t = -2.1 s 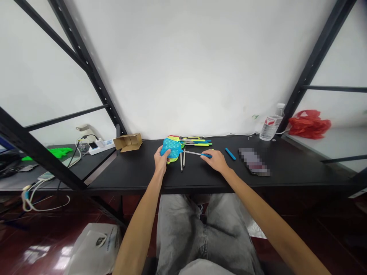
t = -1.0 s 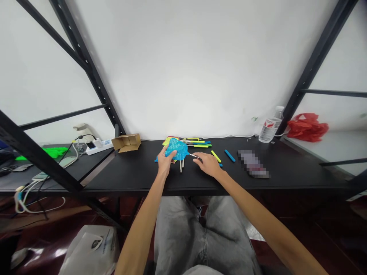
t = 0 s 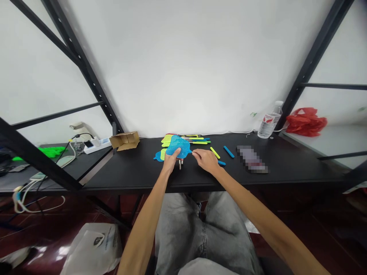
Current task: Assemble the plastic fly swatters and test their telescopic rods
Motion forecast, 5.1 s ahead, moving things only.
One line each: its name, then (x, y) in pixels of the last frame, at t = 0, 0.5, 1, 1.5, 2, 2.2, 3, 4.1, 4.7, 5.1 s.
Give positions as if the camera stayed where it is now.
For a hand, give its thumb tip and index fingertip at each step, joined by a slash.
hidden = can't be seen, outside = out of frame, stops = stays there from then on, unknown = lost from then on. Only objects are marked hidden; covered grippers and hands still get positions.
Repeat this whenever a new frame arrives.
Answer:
blue swatter head: (179, 147) (159, 145) (162, 143) (156, 145) (158, 144) (155, 146) (191, 105) (164, 145) stops
metal rod with blue handle: (201, 156) (189, 153) (189, 153) (186, 153) (188, 150) (186, 149) (202, 131) (187, 142) (190, 145) (190, 145)
yellow handle grip: (215, 153) (215, 153) (215, 153) (215, 153) (215, 153) (215, 153) (215, 153) (215, 153) (210, 148) (206, 148)
telescopic metal rod: (179, 164) (179, 164) (179, 164) (179, 164) (179, 164) (179, 164) (179, 164) (179, 164) (179, 164) (180, 149)
left hand: (180, 149)/(179, 149) (172, 146)/(172, 145) (174, 146)/(177, 146) (168, 145)/(173, 147) (168, 144)/(173, 146) (166, 144)/(171, 146) (176, 154)/(177, 155) (181, 159)/(180, 158) (183, 158)/(178, 160) (185, 157)/(181, 159)
right hand: (193, 154)/(191, 153) (194, 155)/(193, 153) (195, 154)/(194, 160) (195, 155)/(193, 156) (196, 152)/(194, 152) (197, 153)/(195, 150) (208, 142)/(205, 142) (197, 143)/(196, 137) (211, 150)/(210, 147) (209, 148)/(205, 146)

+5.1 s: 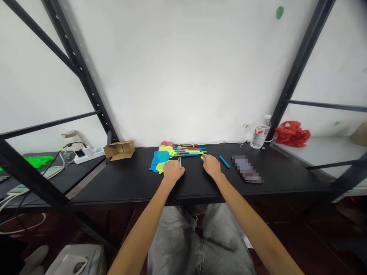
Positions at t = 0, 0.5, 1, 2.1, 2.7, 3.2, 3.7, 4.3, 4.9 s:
yellow handle grip: (203, 158) (201, 159) (195, 155) (194, 161) (199, 161) (199, 158) (196, 158) (200, 154) (198, 154)
telescopic metal rod: (178, 161) (180, 164) (175, 162) (177, 164) (173, 158) (175, 160) (176, 161) (186, 156) (185, 155)
left hand: (182, 167)/(178, 169) (179, 168)/(176, 172) (172, 160)/(170, 167) (188, 161)/(188, 160) (185, 157)/(185, 158) (187, 160)/(187, 158) (188, 162)/(188, 158) (177, 153)/(177, 155) (179, 156)/(178, 154)
right hand: (205, 158)/(202, 156) (203, 159)/(199, 156) (194, 156)/(193, 153) (194, 162)/(194, 161) (199, 160)/(195, 159) (199, 158)/(199, 152) (197, 157)/(196, 159) (203, 151)/(204, 155) (204, 152)/(202, 157)

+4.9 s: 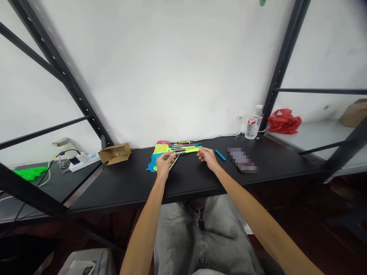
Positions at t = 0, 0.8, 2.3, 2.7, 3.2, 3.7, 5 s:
yellow handle grip: (193, 150) (189, 155) (187, 156) (189, 158) (189, 155) (188, 158) (199, 158)
telescopic metal rod: (178, 153) (173, 155) (174, 156) (175, 157) (174, 155) (174, 155) (186, 154)
yellow swatter head: (156, 168) (156, 168) (156, 168) (156, 168) (156, 168) (156, 168) (169, 164)
left hand: (175, 154)/(173, 152) (174, 152)/(177, 153) (176, 153)/(180, 155) (179, 154)/(183, 155) (176, 152)/(181, 153) (178, 153)/(183, 154) (169, 169)/(165, 167)
right hand: (199, 148)/(198, 153) (193, 157)/(192, 155) (193, 156)/(192, 161) (194, 154)/(196, 164) (192, 157)/(192, 155) (193, 157)/(193, 164) (192, 156)/(192, 161)

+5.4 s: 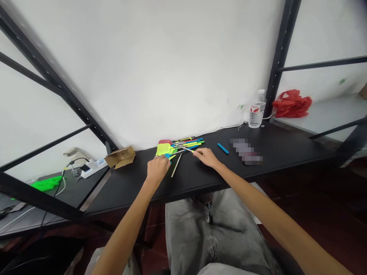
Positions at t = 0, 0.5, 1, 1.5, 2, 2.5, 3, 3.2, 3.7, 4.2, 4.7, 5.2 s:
yellow handle grip: (200, 154) (201, 150) (200, 154) (199, 155) (199, 155) (198, 156) (198, 156) (198, 156) (199, 157) (199, 157) (192, 149) (192, 150)
telescopic metal rod: (188, 150) (191, 143) (184, 151) (184, 153) (184, 154) (184, 154) (184, 155) (184, 155) (185, 155) (185, 156) (178, 152) (178, 152)
yellow swatter head: (167, 160) (170, 140) (160, 149) (160, 151) (163, 150) (163, 153) (161, 154) (161, 154) (162, 153) (163, 153) (154, 156) (156, 155)
left hand: (169, 161)/(166, 165) (165, 146)/(166, 148) (166, 157)/(167, 154) (165, 156)/(167, 156) (166, 157)/(168, 157) (168, 159)/(168, 159) (169, 153)/(171, 159) (171, 153)/(172, 161) (173, 154)/(174, 162) (174, 155)/(174, 163) (162, 151)/(164, 159) (166, 152)/(169, 159)
right hand: (194, 152)/(195, 157) (197, 148)/(198, 154) (193, 154)/(195, 158) (193, 155)/(195, 159) (193, 156)/(195, 159) (193, 156)/(195, 157) (193, 157)/(193, 157) (193, 158)/(193, 157) (193, 157)/(194, 159) (193, 156)/(195, 162) (197, 150)/(197, 147) (199, 150)/(198, 150)

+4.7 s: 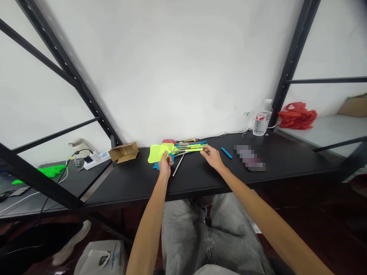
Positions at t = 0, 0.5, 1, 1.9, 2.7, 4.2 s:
left hand: (167, 150)/(168, 158) (171, 150)/(173, 158) (172, 151)/(174, 159) (172, 150)/(173, 159) (170, 150)/(171, 159) (180, 162)/(179, 162)
right hand: (202, 152)/(201, 149) (203, 151)/(202, 152) (204, 150)/(205, 158) (203, 151)/(202, 152) (199, 155)/(198, 154) (217, 147)/(220, 143)

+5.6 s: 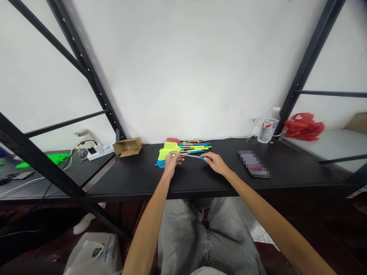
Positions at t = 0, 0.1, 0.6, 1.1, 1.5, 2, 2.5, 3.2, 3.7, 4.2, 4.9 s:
telescopic metal rod: (188, 155) (188, 155) (188, 156) (190, 161) (188, 157) (188, 157) (189, 161) (189, 157) (191, 156) (194, 153) (201, 145)
blue handle grip: (205, 158) (205, 158) (206, 159) (206, 162) (205, 157) (204, 158) (203, 161) (207, 159) (209, 159) (211, 157) (216, 154)
blue swatter head: (160, 165) (160, 165) (160, 165) (160, 165) (160, 165) (160, 165) (160, 165) (168, 161) (162, 164) (161, 156) (186, 141)
left hand: (181, 153)/(178, 153) (181, 153)/(178, 153) (184, 153)/(181, 154) (191, 159)/(189, 164) (186, 155)/(186, 163) (188, 157)/(186, 163) (191, 159)/(190, 165) (176, 160)/(173, 154) (158, 166)/(159, 165) (157, 157)/(157, 158) (181, 148)/(179, 149)
right hand: (205, 158)/(200, 157) (205, 158)/(200, 157) (204, 159)/(201, 158) (203, 163)/(203, 159) (203, 160)/(203, 157) (206, 158)/(204, 157) (205, 157)/(204, 164) (203, 159)/(203, 162) (203, 159)/(203, 162) (204, 156)/(204, 160) (209, 151)/(207, 157)

